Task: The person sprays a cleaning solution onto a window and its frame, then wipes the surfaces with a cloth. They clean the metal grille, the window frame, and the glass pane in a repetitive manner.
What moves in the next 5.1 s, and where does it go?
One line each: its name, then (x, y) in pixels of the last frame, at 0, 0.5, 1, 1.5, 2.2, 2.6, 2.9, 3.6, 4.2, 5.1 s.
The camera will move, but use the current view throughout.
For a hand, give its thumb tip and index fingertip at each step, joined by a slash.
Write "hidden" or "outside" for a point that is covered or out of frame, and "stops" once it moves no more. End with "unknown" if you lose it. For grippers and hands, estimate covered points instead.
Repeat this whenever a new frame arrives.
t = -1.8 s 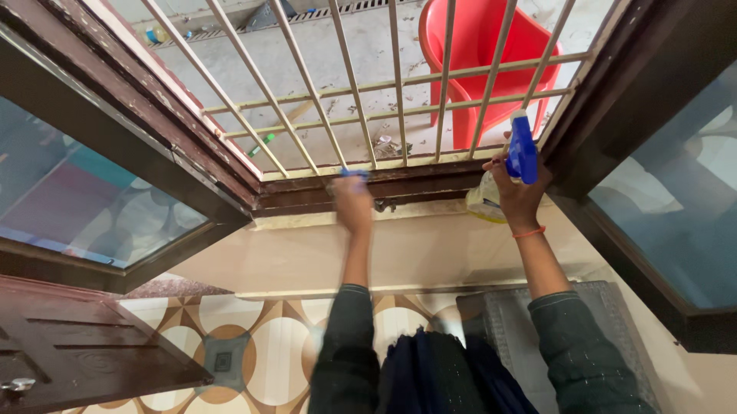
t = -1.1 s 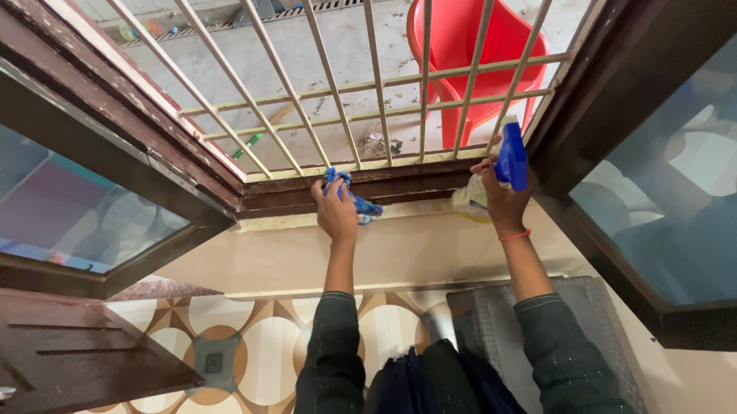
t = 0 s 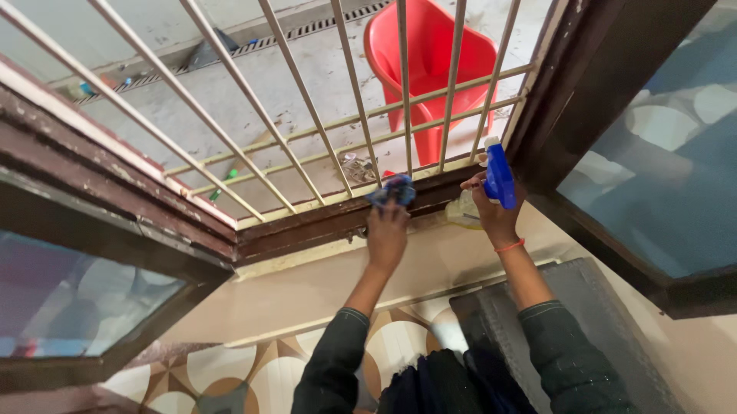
blue multicolored cloth: (393, 193) (445, 178) (438, 183) (492, 165) (398, 199) (293, 232) (253, 249) (236, 295) (145, 257) (214, 257)
spray bottle with blue trigger head: (486, 192) (519, 191) (524, 193) (527, 187) (496, 184) (414, 204) (357, 221) (224, 282) (254, 253) (262, 247)
left hand: (405, 219)/(402, 205) (444, 194)/(451, 173) (440, 204)/(446, 186) (496, 179)/(503, 166) (395, 213)/(401, 197) (298, 240)/(291, 230) (265, 258)/(252, 244) (245, 300)/(233, 290) (172, 271)/(146, 253) (228, 277)/(212, 250)
right hand: (474, 181)/(482, 162) (510, 179)/(522, 160) (518, 179)/(531, 163) (520, 174)/(534, 155) (489, 171)/(500, 152) (401, 189)/(404, 175) (343, 215)/(340, 192) (192, 276)/(189, 263) (232, 245)/(233, 223) (244, 238)/(249, 218)

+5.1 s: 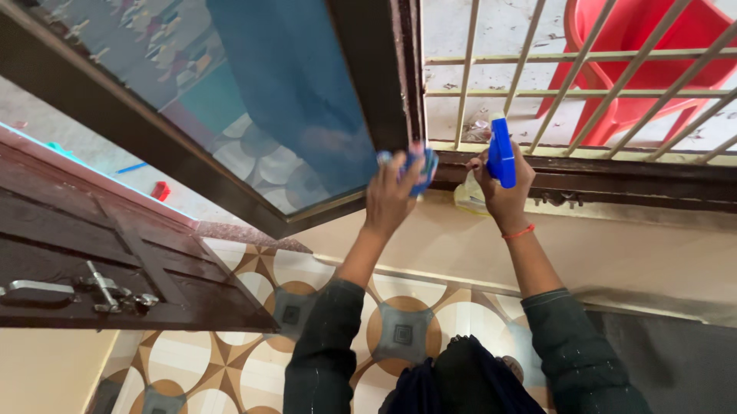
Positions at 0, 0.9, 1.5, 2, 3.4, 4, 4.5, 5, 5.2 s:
blue multicolored cloth: (413, 169) (378, 210) (374, 198) (389, 79) (407, 173) (402, 186) (375, 178) (362, 202) (404, 190)
spray bottle with blue trigger head: (489, 171) (486, 181) (476, 190) (475, 185) (476, 184) (487, 178) stops
left hand: (414, 193)/(421, 160) (384, 219)/(388, 202) (384, 205)/(380, 180) (395, 103)/(394, 56) (412, 178)/(408, 154) (405, 199)/(413, 175) (380, 188)/(373, 159) (372, 218)/(344, 191) (411, 199)/(383, 179)
right hand: (475, 156)/(486, 136) (470, 166)/(483, 144) (453, 187)/(464, 158) (453, 187)/(464, 156) (457, 189)/(469, 157) (467, 178)/(477, 148) (479, 169)/(482, 145) stops

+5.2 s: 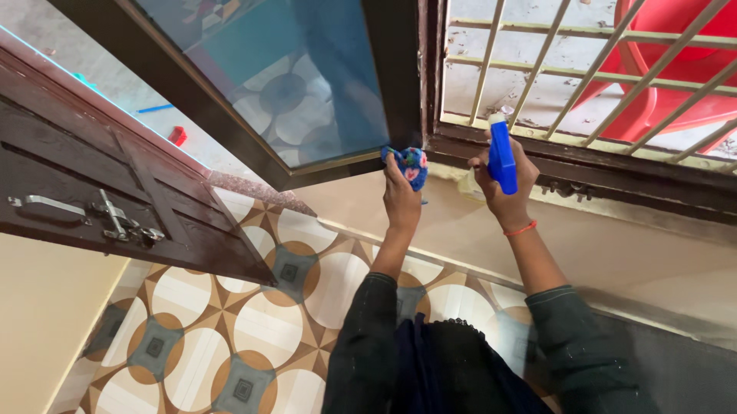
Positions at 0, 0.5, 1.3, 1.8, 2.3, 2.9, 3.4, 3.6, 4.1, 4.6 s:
blue multicolored cloth: (408, 167) (314, 186) (322, 181) (395, 125) (402, 171) (396, 76) (412, 118) (400, 35) (409, 170) (393, 85)
left hand: (414, 178)/(389, 152) (328, 195)/(297, 175) (335, 191)/(303, 172) (407, 135)/(382, 102) (405, 176)/(406, 153) (406, 90)/(400, 55) (416, 128)/(420, 99) (416, 53)/(406, 11) (413, 178)/(417, 157) (403, 94)/(400, 69)

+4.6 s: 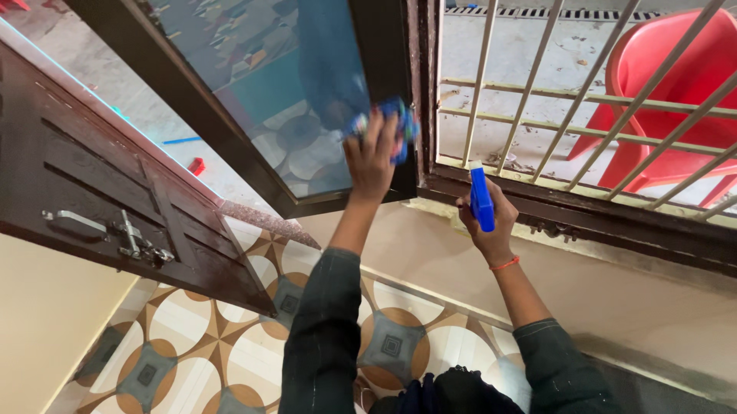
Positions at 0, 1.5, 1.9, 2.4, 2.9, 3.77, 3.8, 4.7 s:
blue multicolored cloth: (386, 130) (393, 123) (405, 204) (382, 124) (393, 155) (416, 130) (415, 123) (363, 137)
left hand: (395, 138)/(392, 118) (401, 132)/(404, 111) (408, 214)/(415, 198) (394, 132)/(392, 113) (401, 161)/(401, 141) (423, 146)/(424, 121) (425, 136)/(424, 109) (366, 151)/(372, 129)
right hand: (463, 198)/(473, 176) (467, 197)/(477, 176) (466, 200)/(476, 176) (468, 198)/(476, 176) (466, 199)/(477, 177) (469, 199)/(480, 176) (470, 198)/(481, 176) (480, 197)/(485, 174)

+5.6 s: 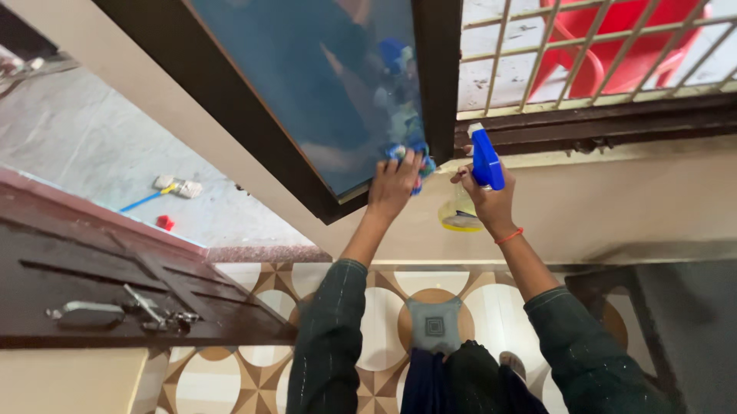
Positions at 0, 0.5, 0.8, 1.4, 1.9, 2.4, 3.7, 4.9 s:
blue multicolored cloth: (411, 164) (372, 92) (396, 186) (410, 145) (367, 60) (378, 144) (394, 178) (359, 174)
spray bottle with blue trigger head: (474, 184) (468, 208) (472, 211) (481, 207) (481, 200) (493, 212) (483, 228) (463, 231)
left hand: (416, 172)/(417, 148) (372, 106)/(374, 77) (400, 200)/(403, 176) (413, 158)/(417, 133) (373, 76)/(371, 44) (379, 159)/(384, 134) (393, 190)/(402, 170) (372, 183)/(365, 164)
right hand: (462, 171)/(468, 151) (454, 194)/(462, 173) (460, 196)/(465, 177) (469, 192)/(474, 174) (471, 188)/(475, 167) (481, 198)/(488, 175) (471, 212)/(477, 193) (452, 216)/(457, 196)

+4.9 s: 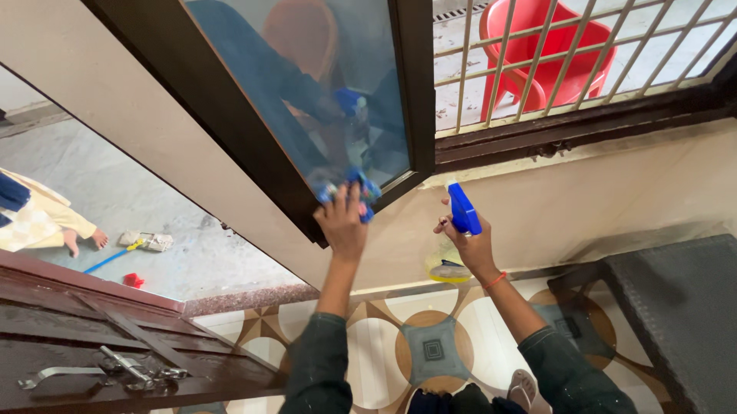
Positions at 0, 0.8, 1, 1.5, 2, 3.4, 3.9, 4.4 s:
blue multicolored cloth: (349, 193) (412, 189) (381, 209) (382, 204) (366, 216) (417, 185) (353, 222) (405, 192)
spray bottle with blue trigger head: (456, 233) (476, 238) (460, 235) (459, 241) (442, 242) (483, 239) (439, 243) (481, 244)
left hand: (362, 200)/(354, 182) (414, 197)/(405, 178) (386, 216)/(378, 197) (386, 210)/(376, 193) (370, 226)/(361, 206) (425, 188)/(417, 177) (357, 230)/(348, 213) (409, 196)/(401, 185)
right hand: (444, 221)/(445, 202) (465, 226)/(468, 207) (447, 224)/(450, 206) (445, 229)/(447, 209) (429, 232)/(429, 212) (473, 228)/(472, 214) (427, 231)/(427, 215) (470, 231)/(472, 215)

